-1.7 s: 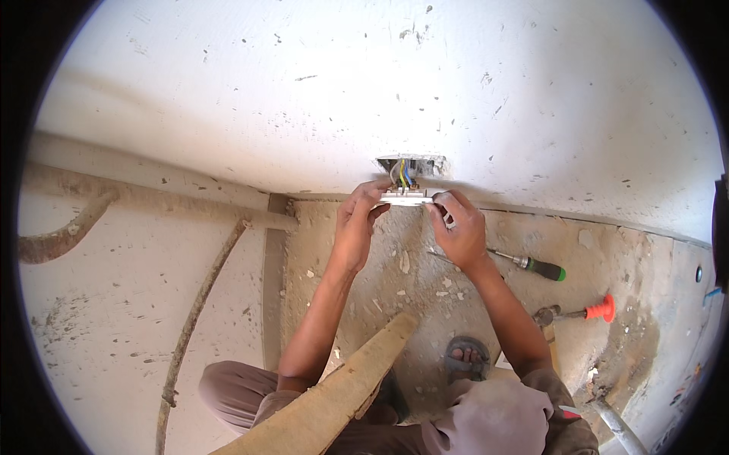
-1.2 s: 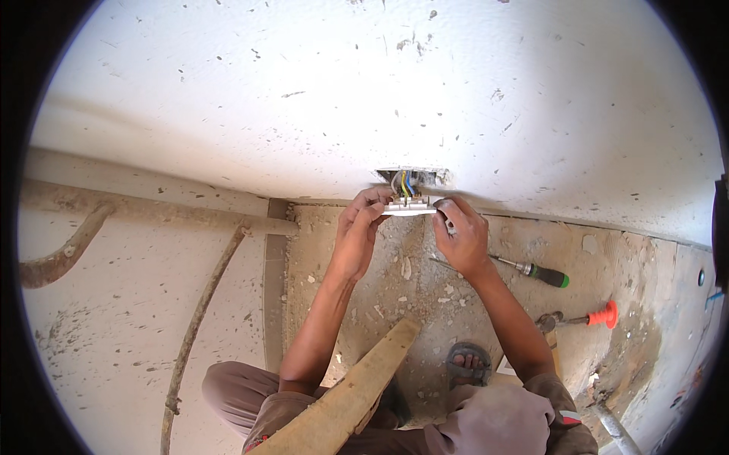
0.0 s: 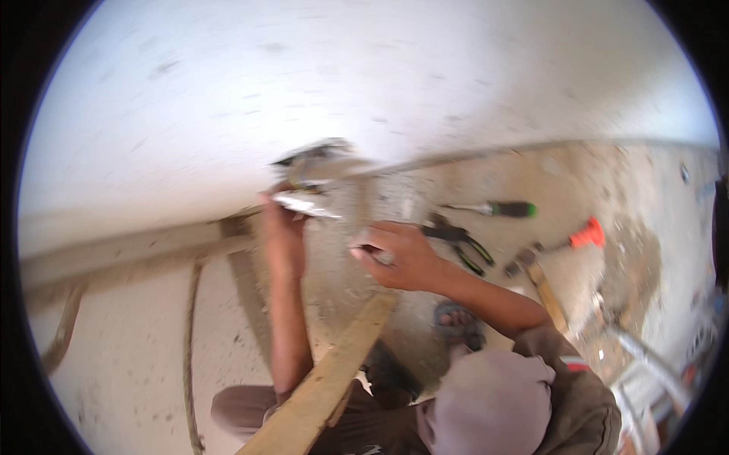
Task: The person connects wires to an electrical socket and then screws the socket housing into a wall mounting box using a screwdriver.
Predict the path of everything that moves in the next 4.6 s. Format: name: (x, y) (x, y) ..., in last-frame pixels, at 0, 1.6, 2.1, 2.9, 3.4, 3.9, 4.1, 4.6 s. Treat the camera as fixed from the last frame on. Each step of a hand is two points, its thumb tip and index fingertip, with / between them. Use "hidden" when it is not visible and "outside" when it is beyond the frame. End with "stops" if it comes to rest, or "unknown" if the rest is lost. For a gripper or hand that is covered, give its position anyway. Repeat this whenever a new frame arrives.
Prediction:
white electrical socket: (305, 205) (322, 198) (317, 184) (321, 193) (328, 201) (315, 195) (313, 197) (306, 204)
bundle of colored electrical wires: (298, 173) (304, 173) (299, 158) (302, 167) (309, 177) (299, 167) stops
left hand: (261, 196)/(291, 180) (294, 168)/(311, 165) (291, 164)/(312, 160) (293, 164)/(313, 163) (301, 178)/(322, 176) (292, 164)/(310, 165) (284, 169)/(301, 168) (286, 168)/(305, 173)
right hand: (361, 251)/(359, 247) (361, 172)/(295, 154) (366, 174)/(297, 155) (357, 172)/(296, 151) (365, 179)/(302, 167) (330, 172)/(319, 160) (293, 163)/(291, 158) (282, 149)/(281, 163)

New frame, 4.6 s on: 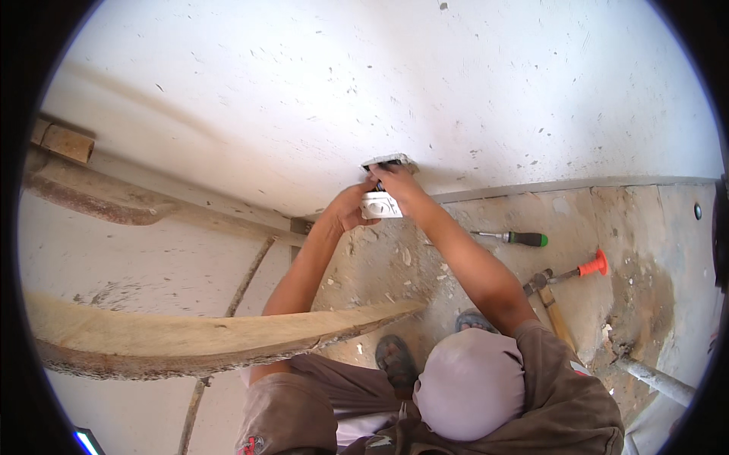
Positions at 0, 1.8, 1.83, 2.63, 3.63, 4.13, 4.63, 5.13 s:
white electrical socket: (380, 206) (384, 200) (383, 200) (381, 196) (354, 206) (355, 209) stops
left hand: (373, 177)/(384, 185) (380, 173)/(384, 185) (380, 171)/(385, 185) (369, 173)/(376, 176) (338, 199)/(348, 187) (333, 191)/(363, 192) (344, 194)/(362, 190) (352, 196)/(362, 188)
right hand: (373, 164)/(369, 175) (380, 161)/(373, 168) (380, 160)/(373, 167) (380, 160)/(369, 164) (366, 182)/(361, 181) (369, 177)/(368, 181) (368, 184)/(366, 184) (374, 185)/(372, 183)

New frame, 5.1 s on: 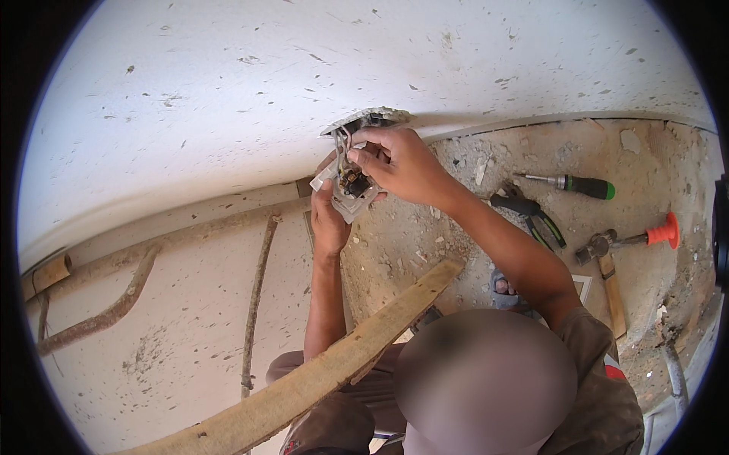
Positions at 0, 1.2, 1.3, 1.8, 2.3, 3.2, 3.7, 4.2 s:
white electrical socket: (349, 185) (349, 181) (351, 181) (353, 181) (353, 184) (351, 177) (362, 170) (372, 170)
bundle of colored electrical wires: (343, 146) (342, 144) (342, 144) (342, 144) (346, 142) (346, 142) (355, 133) (360, 133)
left hand: (329, 175)/(346, 150) (305, 170)/(349, 146) (305, 171)/(349, 147) (305, 176)/(350, 149) (310, 177)/(356, 149) (323, 174)/(349, 147) (322, 171)/(358, 145) (341, 166)/(366, 146)
right hand: (351, 155)/(352, 146) (384, 170)/(378, 168) (385, 170)/(378, 168) (384, 155)/(369, 141) (360, 145)/(358, 125) (376, 156)/(358, 124) (385, 145)/(364, 124) (367, 142)/(359, 126)

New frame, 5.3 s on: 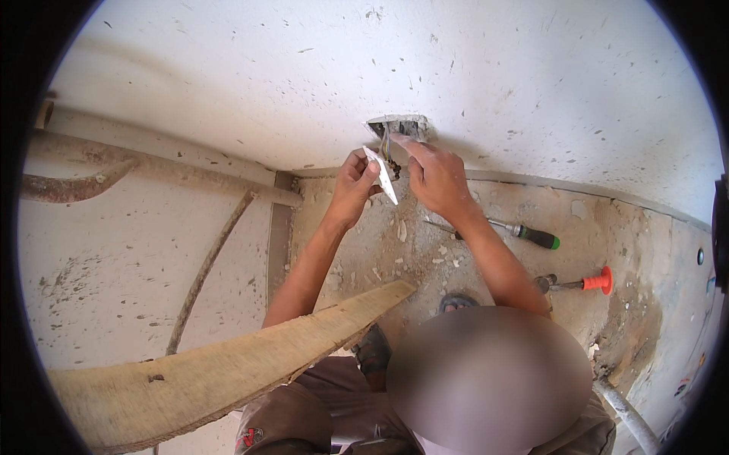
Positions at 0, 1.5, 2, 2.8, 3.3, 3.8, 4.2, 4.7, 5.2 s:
white electrical socket: (382, 174) (404, 160) (398, 165) (400, 161) (399, 166) (401, 160) (398, 157) (400, 152) (393, 152)
bundle of colored electrical wires: (385, 141) (400, 132) (400, 132) (391, 136) (391, 137) (394, 135) (393, 128) stops
left hand: (375, 160)/(378, 155) (386, 156)/(388, 146) (396, 146)/(400, 144) (400, 146)/(399, 138) (394, 142)/(405, 148) (400, 139)/(407, 141) (394, 132)/(403, 139) (399, 134)/(408, 138) (398, 139)/(398, 135)
right hand: (415, 159)/(398, 135) (419, 174)/(421, 163) (434, 171)/(420, 152) (441, 168)/(394, 126) (436, 162)/(395, 127) (439, 165)/(405, 128) (425, 172)/(416, 138) (420, 163)/(425, 154) (419, 160)/(422, 151)

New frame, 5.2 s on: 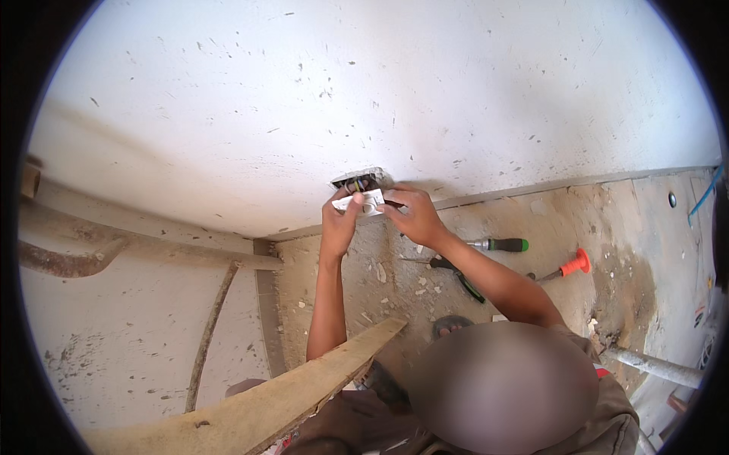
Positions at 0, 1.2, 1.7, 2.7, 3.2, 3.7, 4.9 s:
white electrical socket: (361, 204) (361, 199) (362, 198) (363, 190) (362, 192) (355, 195) (319, 216)
left hand: (363, 192)/(362, 187) (358, 204)/(348, 190) (355, 206)/(346, 197) (355, 198)/(348, 196) (354, 200)/(347, 200) (351, 203)/(344, 199) (300, 219)/(299, 213)
right hand: (384, 206)/(386, 197) (386, 200)/(388, 190) (384, 200)/(388, 192) (384, 192)/(387, 185) (380, 195)/(388, 191) (377, 200)/(385, 193) (343, 213)/(345, 205)

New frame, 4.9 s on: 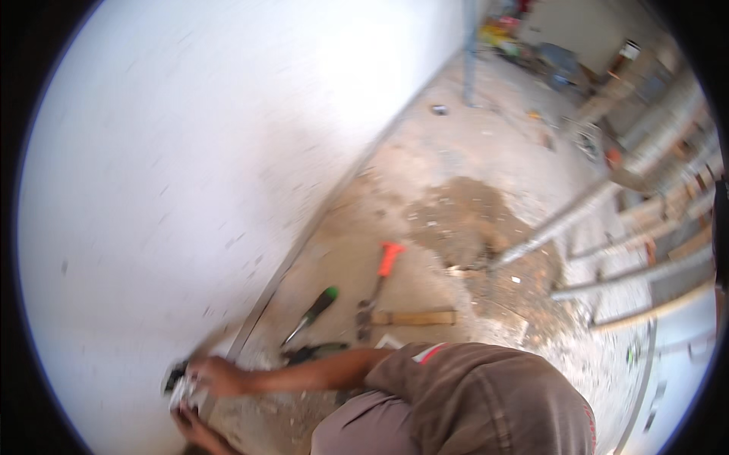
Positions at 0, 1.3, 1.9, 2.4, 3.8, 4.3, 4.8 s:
white electrical socket: (186, 396) (186, 369) stops
left hand: (178, 406)/(174, 400) (180, 384)/(177, 380) (183, 384)/(177, 379) (182, 384)/(178, 379) (183, 380)/(177, 374) (181, 381)/(177, 376) (182, 377)/(175, 370)
right hand: (195, 384)/(191, 376) (198, 370)/(197, 358) (200, 367)/(195, 352) (198, 369)/(195, 355) (200, 360)/(195, 349) stops

